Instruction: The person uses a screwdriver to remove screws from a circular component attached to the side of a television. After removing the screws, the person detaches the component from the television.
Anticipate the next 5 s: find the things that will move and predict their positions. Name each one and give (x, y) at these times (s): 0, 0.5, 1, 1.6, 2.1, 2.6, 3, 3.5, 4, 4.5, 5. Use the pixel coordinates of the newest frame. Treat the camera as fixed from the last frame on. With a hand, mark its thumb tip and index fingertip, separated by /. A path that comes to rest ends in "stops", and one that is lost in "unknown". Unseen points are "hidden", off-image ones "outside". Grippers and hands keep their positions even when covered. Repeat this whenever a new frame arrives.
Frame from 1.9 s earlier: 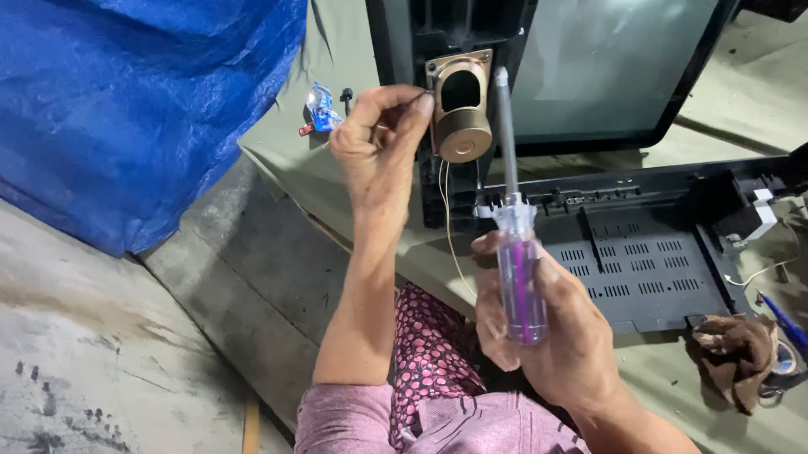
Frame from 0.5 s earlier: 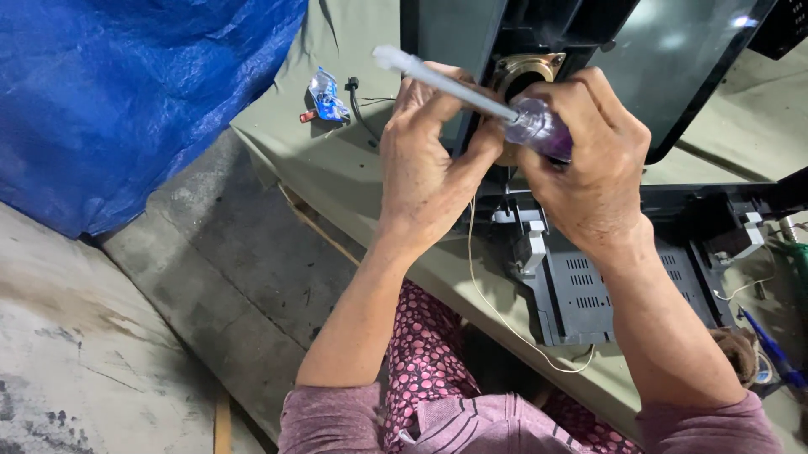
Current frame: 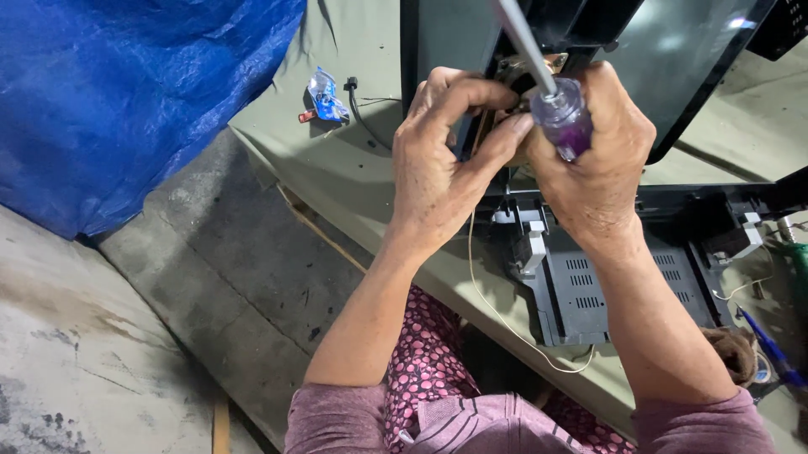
screwdriver with clear purple handle: (555, 98) (616, 92) (660, 163) (685, 179) (701, 183) (703, 187) (702, 190) (700, 191) (691, 194) (686, 196) (683, 196)
brass speaker with round magnet and wire: (518, 91) (538, 107) (557, 99) (574, 95) (587, 90) (582, 90) (587, 90) (578, 92) (576, 92) stops
black plastic television frame: (549, 23) (563, 17) (578, 9) (592, 3) outside outside outside (596, 1) (594, 3) (589, 3) (587, 3)
small dark screw: hidden (517, 85) (531, 68) (548, 63) (560, 59) (558, 55) (556, 58) (549, 58) (542, 59) stops
left hand: (529, 121)/(513, 109) (514, 88)/(505, 83) (526, 74)/(522, 71) (543, 62)/(538, 63) (557, 54)/(548, 61) (552, 52)/(549, 53) (548, 56)/(546, 65) (537, 62)/(540, 68) (533, 64)/(534, 67) stops
right hand: (542, 97)/(566, 117) (547, 110)/(596, 77) (597, 170)/(627, 149) (624, 186)/(655, 165) (640, 191)/(664, 167) (644, 195)/(668, 170) (642, 197)/(662, 170) (641, 198)/(659, 174) (633, 200)/(648, 177) (628, 205)/(642, 181) (626, 207)/(638, 180)

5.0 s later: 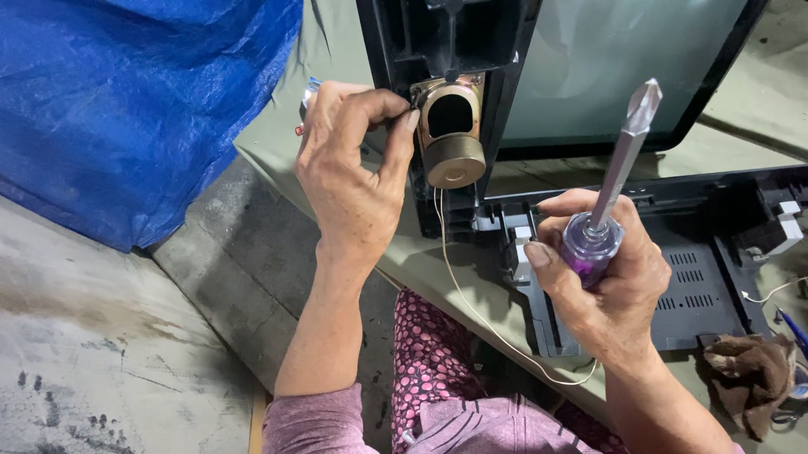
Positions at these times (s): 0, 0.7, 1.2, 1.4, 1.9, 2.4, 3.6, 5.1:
screwdriver with clear purple handle: (595, 232) (592, 232) (590, 235) (587, 240) (574, 249) (541, 208) (491, 170) (494, 171)
brass speaker with round magnet and wire: (452, 132) (451, 132) (449, 132) (445, 134) (441, 139) (431, 141) (431, 140) (441, 134)
black plastic television frame: (451, 40) (449, 40) (448, 39) (445, 40) (442, 44) (431, 53) (434, 48) (442, 42)
left hand: (406, 107)/(401, 115) (403, 107)/(398, 114) (403, 105)/(398, 113) (403, 105)/(398, 117) (398, 107)/(369, 92) (388, 109)/(378, 86) (397, 107)/(391, 108) (397, 108)/(385, 118)
right hand: (534, 244)/(551, 212) (532, 244)/(547, 216) (528, 246)/(547, 219) (527, 252)/(546, 224) (513, 259)/(533, 235) (484, 224)/(507, 209) (444, 180)/(468, 154) (451, 176)/(474, 147)

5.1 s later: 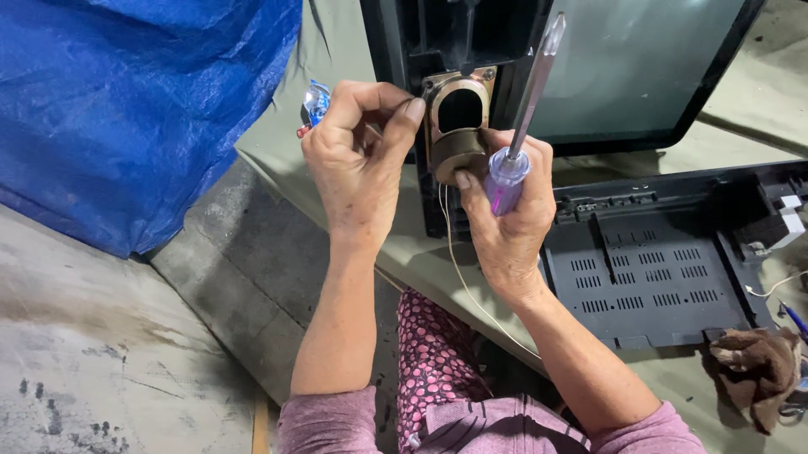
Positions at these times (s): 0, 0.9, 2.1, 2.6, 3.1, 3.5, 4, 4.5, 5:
small dark screw: (420, 95) (437, 88) (436, 81) hidden hidden hidden (434, 91) (421, 88) (414, 94)
left hand: (415, 101)/(404, 112) (428, 94)/(425, 108) (423, 84)/(425, 89) (424, 83)/(425, 88) (436, 81)/(424, 93) (411, 73)/(428, 97) (421, 88)/(420, 95) (417, 97)/(396, 51) (417, 104)/(414, 75)

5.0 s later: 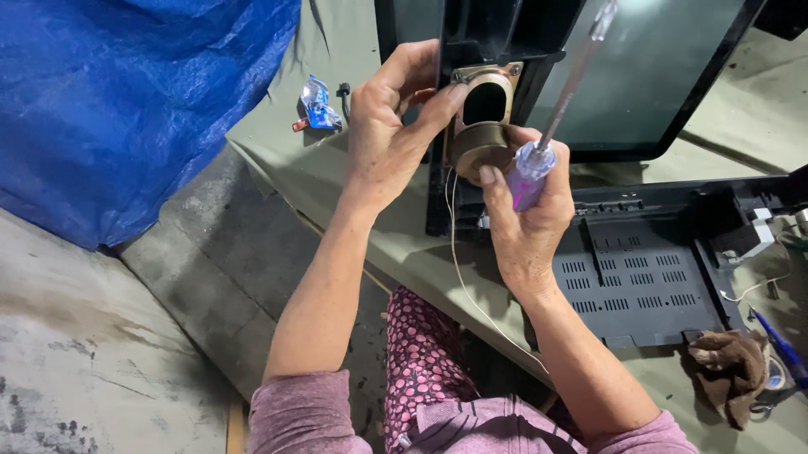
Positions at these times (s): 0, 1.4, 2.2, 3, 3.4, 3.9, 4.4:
screwdriver with clear purple handle: (537, 156) (573, 239) (530, 176) (549, 162) (562, 170) (550, 148) (552, 145)
left hand: (462, 86)/(459, 58) (456, 99)/(416, 44) (457, 98)/(435, 44) (458, 92)/(438, 40) (457, 96)/(437, 41) (459, 92)/(429, 76) (449, 84)/(453, 79)
right hand: (492, 167)/(514, 137) (548, 297)/(594, 230) (488, 167)/(511, 150) (489, 161)/(506, 148) (496, 191)/(537, 149) (488, 169)/(511, 145) (488, 167)/(511, 144)

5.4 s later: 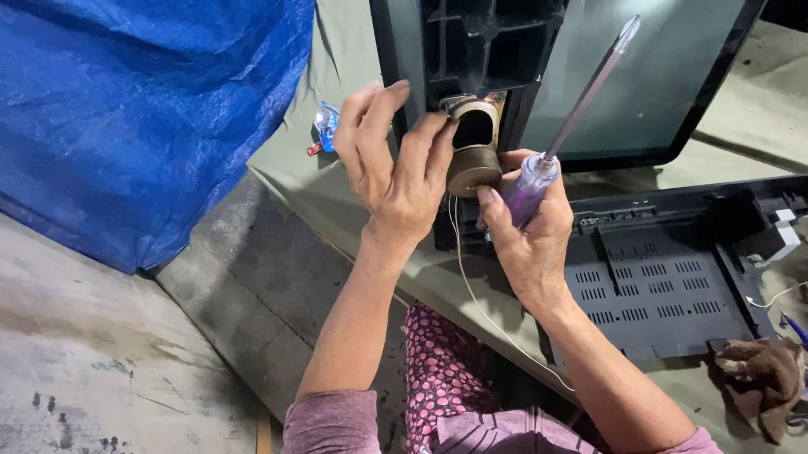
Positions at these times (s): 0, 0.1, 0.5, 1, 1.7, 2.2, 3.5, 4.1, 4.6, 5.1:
left hand: (446, 109)/(438, 114) (446, 112)/(435, 115) (441, 99)/(445, 104) (453, 103)/(442, 108) (450, 110)/(450, 113) (463, 98)/(443, 110) (456, 103)/(441, 108) (456, 90)/(447, 109) (463, 112)/(440, 106) (444, 127)/(426, 85)

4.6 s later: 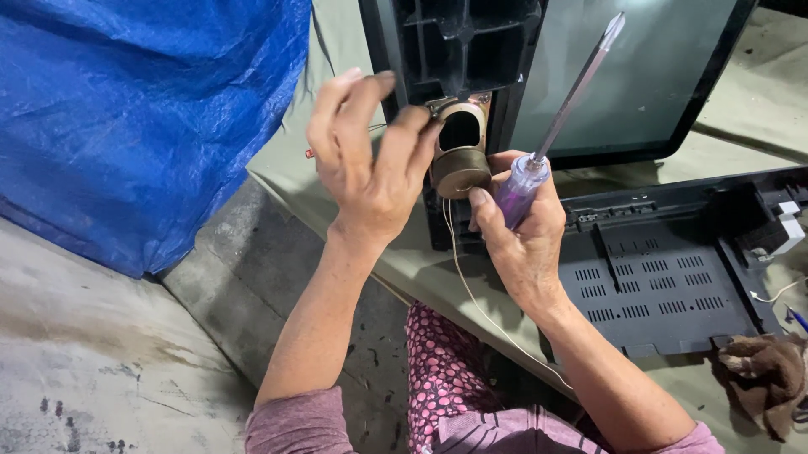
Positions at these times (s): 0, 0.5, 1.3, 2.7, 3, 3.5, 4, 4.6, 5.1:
screwdriver with clear purple handle: (533, 166) (529, 181) (521, 262) (492, 267) (479, 266) (472, 262) stops
brass speaker with round magnet and wire: (461, 146) (453, 154) (430, 168) (433, 165) stops
black plastic television frame: (462, 58) (458, 68) (433, 88) (439, 88) stops
left hand: (439, 118)/(419, 112) (427, 131)/(408, 90) (422, 142)/(378, 108) (410, 134)/(414, 132) (409, 134)/(413, 135) (403, 133)/(414, 132) stops
right hand: (476, 190)/(494, 167) (472, 202)/(494, 172) (509, 322)/(539, 257) (505, 329)/(512, 264) (489, 325)/(501, 264) (484, 319)/(491, 260) stops

